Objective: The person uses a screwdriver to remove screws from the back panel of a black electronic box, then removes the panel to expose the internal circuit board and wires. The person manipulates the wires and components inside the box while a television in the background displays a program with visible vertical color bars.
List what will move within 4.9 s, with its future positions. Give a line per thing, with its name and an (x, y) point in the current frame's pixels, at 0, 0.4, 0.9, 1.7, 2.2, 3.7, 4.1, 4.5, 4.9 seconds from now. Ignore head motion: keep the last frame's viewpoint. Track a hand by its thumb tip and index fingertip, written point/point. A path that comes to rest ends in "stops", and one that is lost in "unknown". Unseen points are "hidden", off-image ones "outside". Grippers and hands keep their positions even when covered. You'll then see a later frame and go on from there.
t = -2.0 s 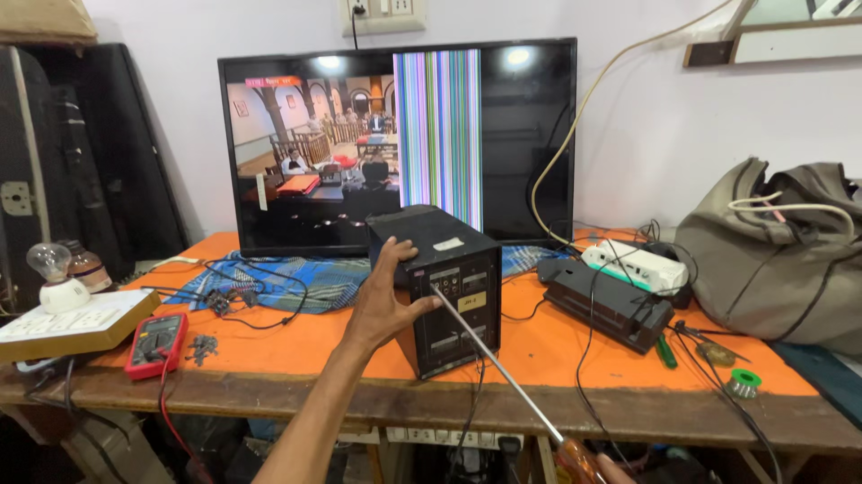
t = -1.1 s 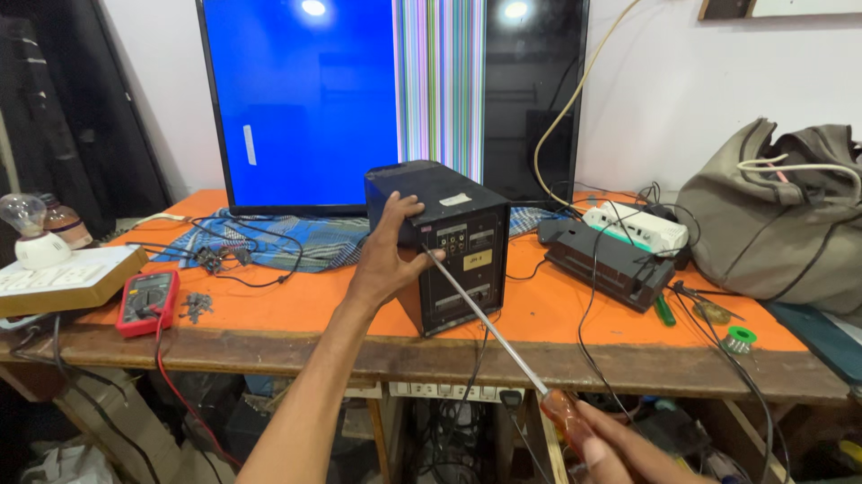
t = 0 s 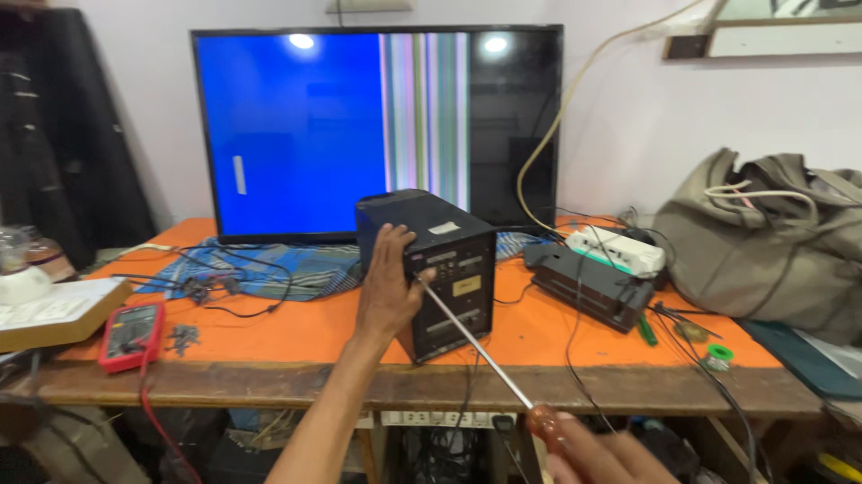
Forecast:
long screwdriver with amber handle: (515, 387) (511, 390) (515, 390) (526, 393) (529, 391) (663, 437) (603, 429) (555, 384) (559, 372)
left hand: (432, 272)/(409, 235) (428, 272)/(406, 232) (430, 329)/(465, 299) (468, 328)/(465, 317) (413, 277)/(420, 268) (549, 343)/(549, 349) (473, 300)/(460, 265) (449, 262)/(430, 229) (442, 256)/(428, 229)
right hand: (553, 455)/(560, 417) (551, 448)/(552, 417) (544, 447)/(580, 397) (568, 456)/(589, 422) (572, 452)/(579, 416) outside outside/(654, 470) (610, 431)/(610, 407) (606, 406)/(608, 387)

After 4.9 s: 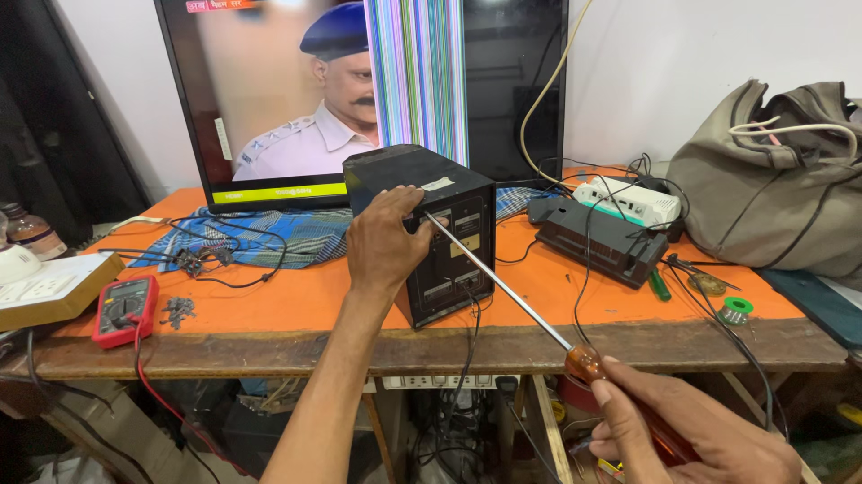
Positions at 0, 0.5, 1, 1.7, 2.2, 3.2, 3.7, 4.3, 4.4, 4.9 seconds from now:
long screwdriver with amber handle: (560, 339) (563, 337) (555, 316) (549, 312) (546, 326) (565, 323) (741, 298) (694, 358) (670, 329) (629, 295)
left hand: (435, 219)/(419, 191) (435, 219)/(418, 193) (427, 213)/(423, 190) (424, 229)/(399, 158) (483, 269)/(487, 259) (419, 221)/(429, 218) (494, 259)/(497, 259) (510, 268)/(518, 260) (487, 233)/(489, 213) (484, 203)/(454, 196)
right hand: (611, 374)/(613, 353) (612, 373)/(610, 351) (607, 389)/(593, 315) (597, 374)/(594, 311) (590, 377)/(606, 311) (607, 367)/(610, 324) (806, 396)/(818, 357) (769, 417)/(783, 390) (743, 395)/(753, 368) (678, 335)/(682, 307)

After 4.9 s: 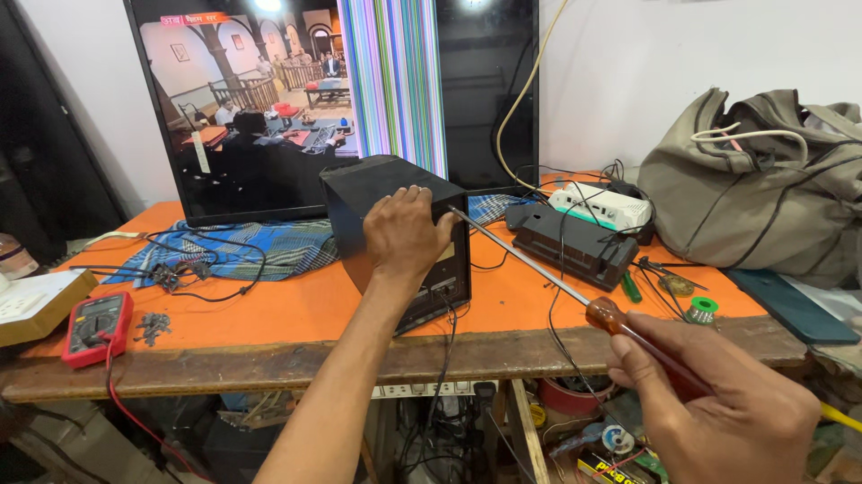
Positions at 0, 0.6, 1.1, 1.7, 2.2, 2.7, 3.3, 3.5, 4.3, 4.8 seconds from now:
long screwdriver with amber handle: (585, 301) (578, 297) (585, 286) (577, 282) (575, 293) (572, 298) (576, 302) (572, 302) (581, 312) (691, 327)
left hand: (455, 214)/(425, 207) (451, 213)/(425, 208) (453, 214)/(427, 212) (444, 212)/(428, 209) (445, 208)/(430, 206) (437, 209)/(445, 197) (436, 214)/(445, 210) (439, 214)/(445, 210) (442, 211)/(440, 214) (448, 212)/(441, 215)
right hand: (630, 339)/(633, 312) (626, 332)/(629, 307) (635, 319)/(633, 297) (630, 327)/(626, 276) (616, 335)/(613, 285) (612, 338)/(613, 291) (622, 350)/(616, 297) (628, 330)/(621, 310) (617, 355)/(628, 316) (741, 374)/(748, 334)

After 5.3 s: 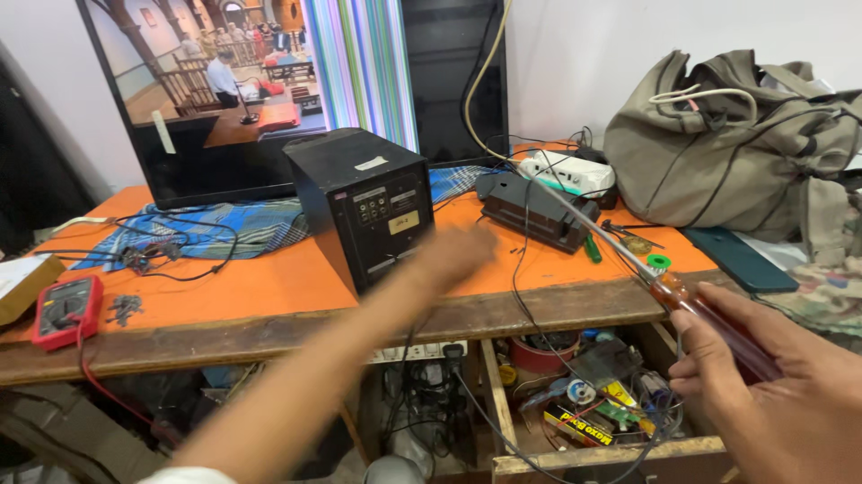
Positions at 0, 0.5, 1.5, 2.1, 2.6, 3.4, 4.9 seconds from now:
long screwdriver with amber handle: (646, 273) (636, 301) (521, 267) (524, 266) (521, 263) (539, 259) (539, 268)
left hand: (485, 257)/(490, 248) (509, 268)/(515, 265) (419, 192)/(390, 170) (420, 191)/(388, 172) (422, 192)/(394, 174) (424, 190)/(398, 171) (420, 187)/(416, 185)
right hand: (685, 314)/(698, 284) (685, 338)/(693, 314) (556, 299)/(561, 279) (568, 297)/(566, 300) (568, 316)/(553, 271) (577, 299)/(595, 250) (586, 307)/(579, 276)

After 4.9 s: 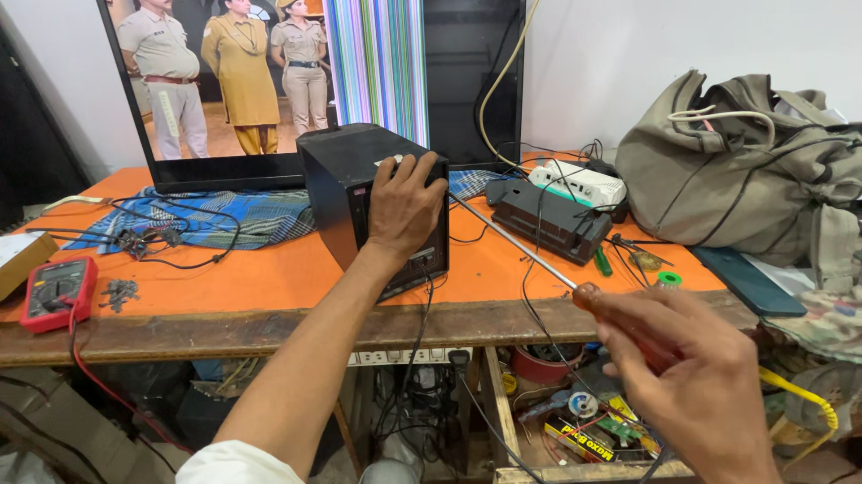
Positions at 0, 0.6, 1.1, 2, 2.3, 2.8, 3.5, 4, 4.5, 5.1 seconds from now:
long screwdriver with amber handle: (566, 281) (684, 307) (732, 337) (572, 356) (549, 357) (548, 356) (543, 348) (546, 339) (545, 345) (538, 351)
left hand: (441, 190)/(437, 188) (442, 192)/(442, 181) (464, 214)/(460, 204) (444, 258)/(448, 177) (443, 265)/(448, 175) (446, 265)/(445, 179) (445, 260)/(448, 176) (439, 186)/(425, 167) (480, 309)/(523, 285) (493, 318)/(498, 316)
right hand: (613, 323)/(607, 292) (753, 367)/(742, 338) (804, 393)/(800, 371) (626, 405)/(621, 385) (591, 402)/(591, 383) (592, 398)/(590, 379) (597, 389)/(581, 378) (575, 390)/(574, 360) (580, 385)/(599, 356) (584, 393)/(581, 378)

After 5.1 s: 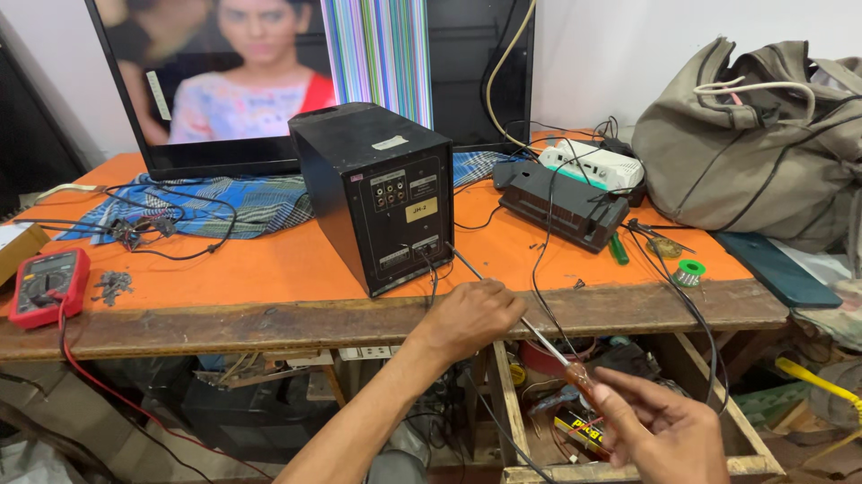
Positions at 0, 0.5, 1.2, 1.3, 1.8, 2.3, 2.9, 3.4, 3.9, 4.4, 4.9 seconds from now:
long screwdriver with amber handle: (550, 347) (561, 344) (570, 344) (574, 347) (629, 362) (789, 394) (490, 399) (491, 397) (489, 398) (486, 401) (484, 405)
left hand: (501, 312)/(506, 309) (510, 315)/(517, 306) (463, 266)/(466, 262) (454, 258)/(454, 253) (465, 245)/(470, 244) (569, 275)/(574, 270) (417, 335)/(406, 297) (424, 328)/(414, 303) (424, 326)/(413, 302) (422, 325)/(416, 302) (445, 374)/(476, 346)
right hand: (600, 393)/(596, 375) (609, 392)/(611, 368) (620, 390)/(620, 365) (621, 392)/(621, 366) (697, 421)/(697, 394) (815, 458)/(818, 428) (540, 459)/(532, 436) (539, 456)/(543, 434) (538, 453)/(535, 434) (540, 440)/(506, 439) (531, 445)/(542, 421)

